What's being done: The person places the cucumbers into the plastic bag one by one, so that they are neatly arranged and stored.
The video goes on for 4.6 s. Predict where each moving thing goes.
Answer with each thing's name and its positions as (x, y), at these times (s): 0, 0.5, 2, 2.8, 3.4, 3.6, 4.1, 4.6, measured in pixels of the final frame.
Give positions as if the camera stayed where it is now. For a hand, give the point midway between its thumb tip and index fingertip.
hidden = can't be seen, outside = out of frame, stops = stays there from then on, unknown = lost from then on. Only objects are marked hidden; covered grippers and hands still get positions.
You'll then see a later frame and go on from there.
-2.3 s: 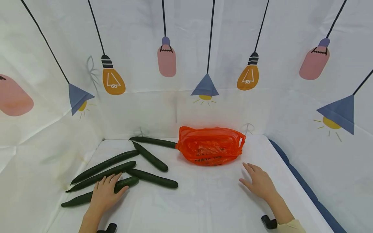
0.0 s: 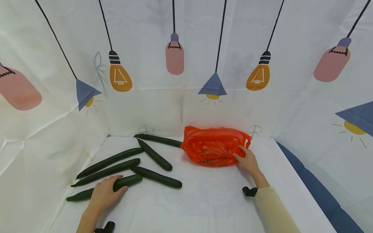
dark green cucumber: (105, 189) (106, 188) (133, 166) (167, 146) (189, 139) (194, 136) (214, 135) (224, 137)
left hand: (123, 184) (120, 184) (141, 165) (176, 149) (199, 142) (207, 139) (227, 138) (237, 141)

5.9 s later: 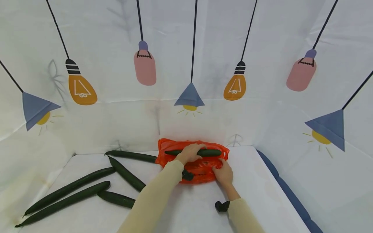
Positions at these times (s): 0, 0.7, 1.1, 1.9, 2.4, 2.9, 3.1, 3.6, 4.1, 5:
left hand: (206, 155) (204, 154) (204, 155) (204, 154) (196, 155) (186, 167) (177, 177) (146, 193) (136, 202) (130, 205)
right hand: (218, 165) (217, 165) (217, 165) (217, 165) (217, 165) (217, 165) (217, 165) (216, 168) (212, 162) (189, 177)

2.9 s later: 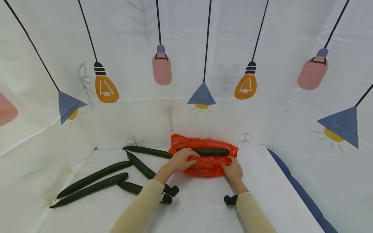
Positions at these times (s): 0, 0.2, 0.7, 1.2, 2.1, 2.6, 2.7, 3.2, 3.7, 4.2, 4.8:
left hand: (198, 162) (189, 171) (161, 184) (152, 192) (146, 194) (138, 196) (136, 196) (133, 197) (142, 197) (142, 197) (145, 196)
right hand: (228, 162) (228, 162) (227, 164) (223, 158) (200, 172) (214, 169) (218, 167) (231, 160) (227, 161) (228, 163) (229, 164)

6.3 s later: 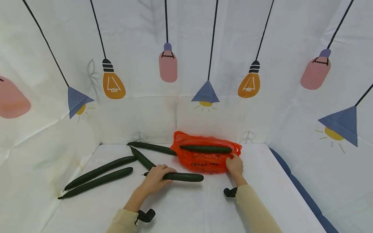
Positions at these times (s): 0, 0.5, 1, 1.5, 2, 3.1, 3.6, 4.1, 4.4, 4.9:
dark green cucumber: (174, 176) (187, 167) (202, 150) (207, 148) (213, 148) (207, 152) (204, 154) stops
left hand: (175, 180) (188, 169) (201, 154) (210, 148) (217, 149) (207, 155) stops
right hand: (233, 157) (230, 159) (226, 158) (222, 160) (223, 162) (229, 162) (229, 160) (230, 158) (230, 157) (231, 163)

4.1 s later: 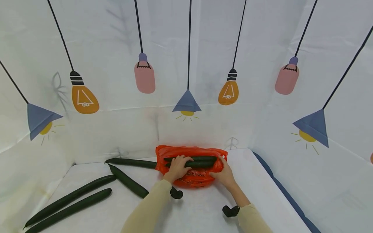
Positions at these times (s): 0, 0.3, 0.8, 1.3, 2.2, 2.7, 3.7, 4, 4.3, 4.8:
left hand: (193, 167) (193, 167) (193, 167) (192, 168) (188, 165) (175, 167) (113, 183) (97, 189) (90, 194) (80, 201)

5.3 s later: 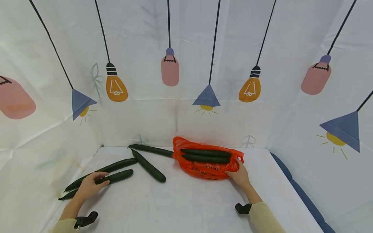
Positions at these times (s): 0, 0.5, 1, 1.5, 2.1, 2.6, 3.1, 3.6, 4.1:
long dark green cucumber: (97, 184) (97, 183) (99, 185) (112, 181) (129, 171) (150, 163) (172, 157) (190, 156) (202, 154)
left hand: (107, 180) (105, 183) (107, 185) (120, 181) (135, 172) (156, 164) (176, 160) (192, 158) (209, 156)

